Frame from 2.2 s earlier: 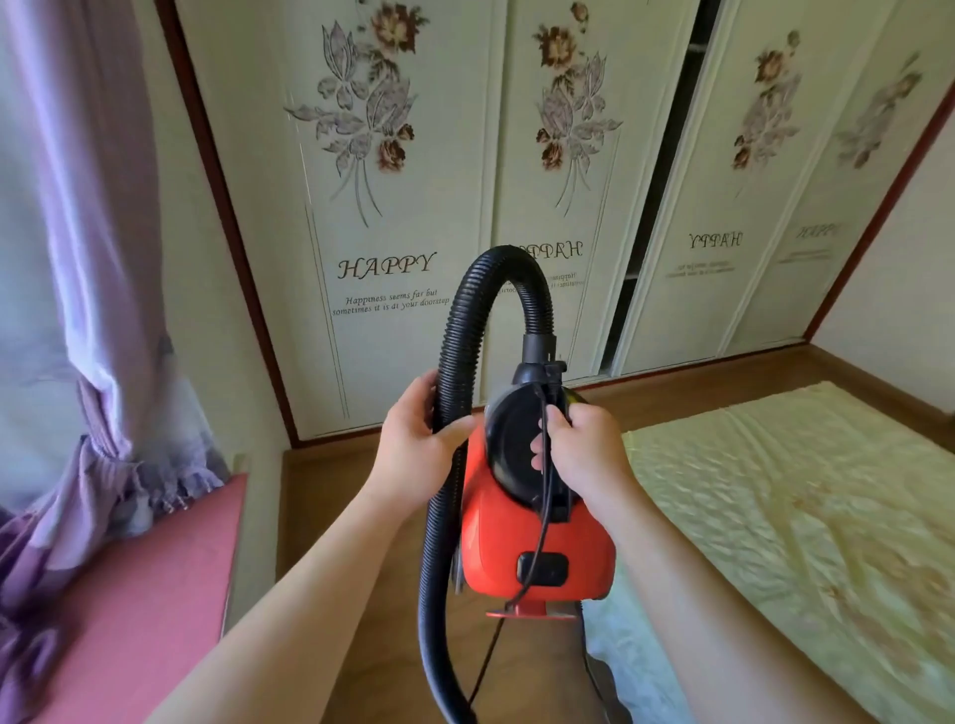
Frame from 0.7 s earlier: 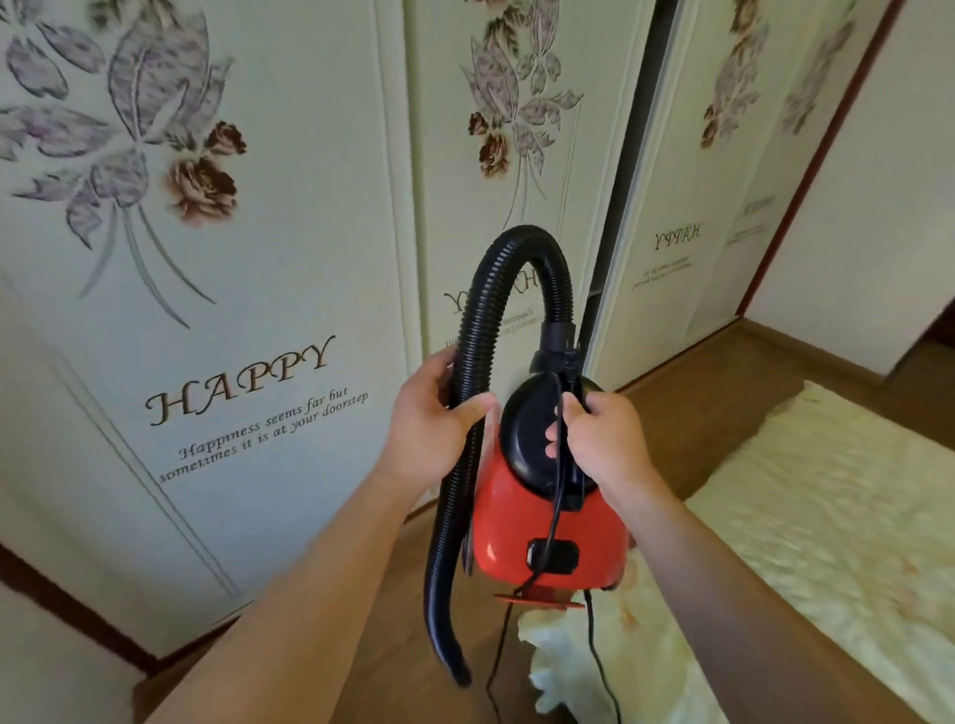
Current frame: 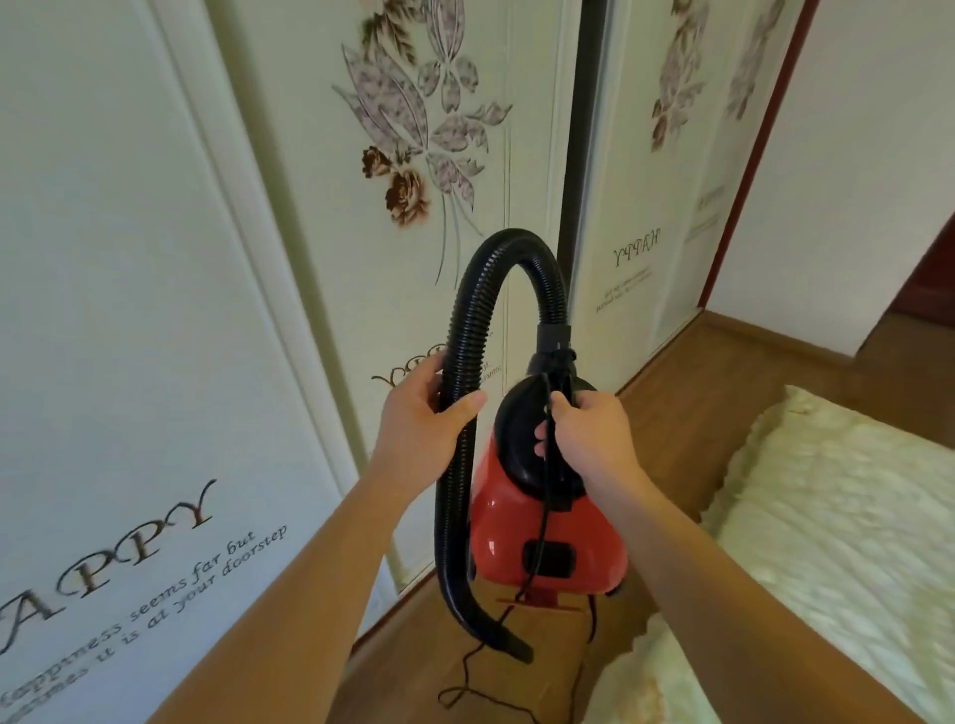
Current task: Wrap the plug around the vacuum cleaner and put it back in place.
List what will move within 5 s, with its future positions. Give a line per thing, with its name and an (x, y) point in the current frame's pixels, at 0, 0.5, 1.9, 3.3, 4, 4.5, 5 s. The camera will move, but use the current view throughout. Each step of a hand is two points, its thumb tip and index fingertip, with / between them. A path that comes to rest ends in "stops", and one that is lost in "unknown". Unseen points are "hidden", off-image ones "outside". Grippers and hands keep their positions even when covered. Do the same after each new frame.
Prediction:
red and black vacuum cleaner with hose and cord: (545, 485) (544, 370) (732, 261) (822, 198) (856, 184) (837, 181) (826, 179)
left hand: (480, 391)/(473, 353) (514, 298)/(510, 275) (722, 219)/(727, 196) (816, 172)/(820, 155) (839, 164)/(841, 149) (816, 163)/(816, 151) (801, 161)/(801, 151)
right hand: (559, 392)/(540, 407) (573, 315)/(557, 326) (761, 239)/(747, 246) (841, 186)/(832, 190) (863, 173)/(856, 177) (837, 172)/(834, 177) (814, 175)/(815, 179)

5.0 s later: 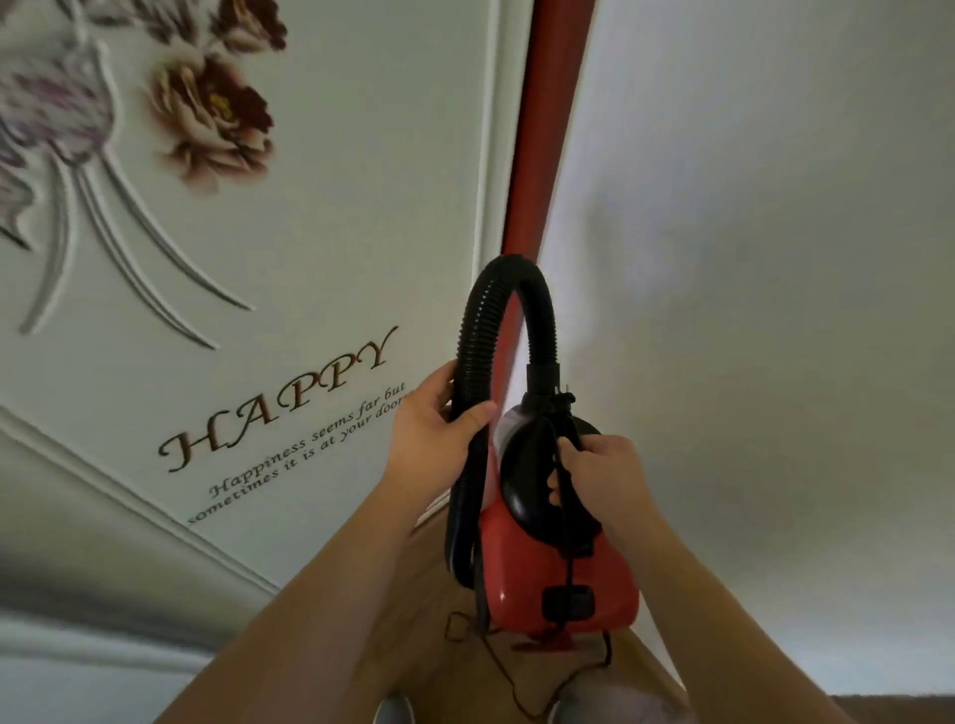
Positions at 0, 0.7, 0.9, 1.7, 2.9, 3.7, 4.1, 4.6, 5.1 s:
red and black vacuum cleaner with hose and cord: (555, 522) (509, 526) (485, 531) (473, 507) (435, 572) stops
left hand: (490, 403)/(487, 364) (394, 510)/(378, 488) (371, 533)/(352, 518) (393, 563)/(389, 557) (394, 633)/(390, 633) (396, 628)/(389, 627) (401, 620)/(393, 621) (406, 616)/(399, 616) (409, 619)/(400, 620)
right hand: (564, 442)/(553, 468) (470, 464)/(478, 491) (443, 481)/(456, 503) (434, 498)/(452, 504) (417, 577)/(426, 576) (418, 570)/(427, 570) (420, 566)/(428, 567) (421, 558)/(429, 559) (421, 557)/(423, 556)

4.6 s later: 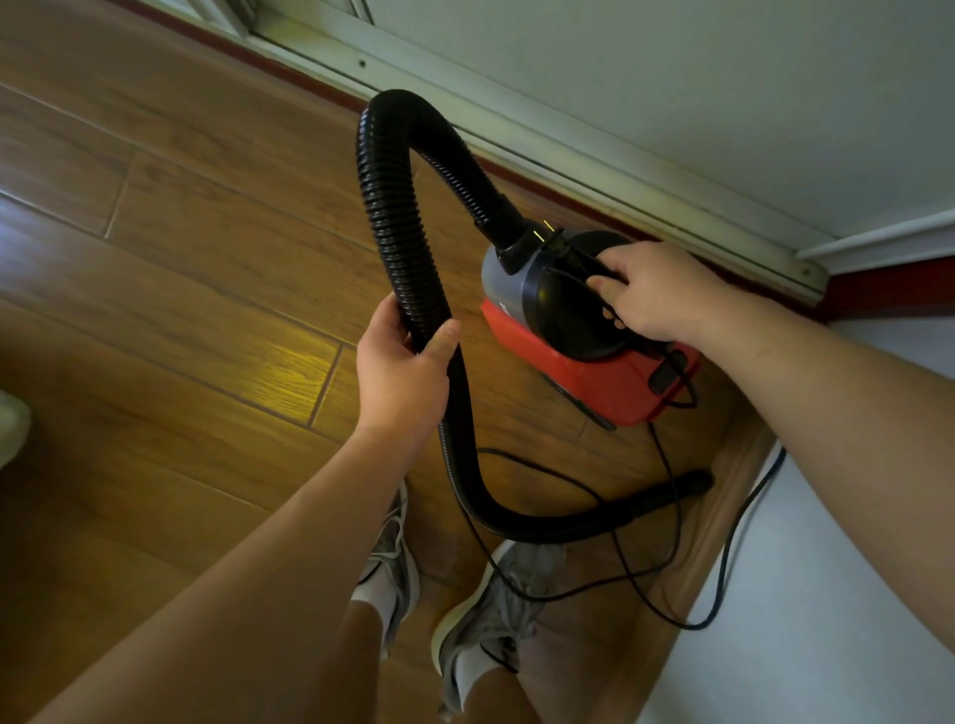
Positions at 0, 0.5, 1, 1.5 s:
red and black vacuum cleaner with hose and cord: (588, 327) (587, 331) (585, 342) (568, 358)
left hand: (449, 319)/(441, 302) (443, 334)/(430, 310) (424, 349)/(406, 317) (391, 375)/(368, 322)
right hand: (588, 278)/(597, 298) (592, 274)/(594, 278) (591, 304)/(616, 264) (591, 354)/(613, 287)

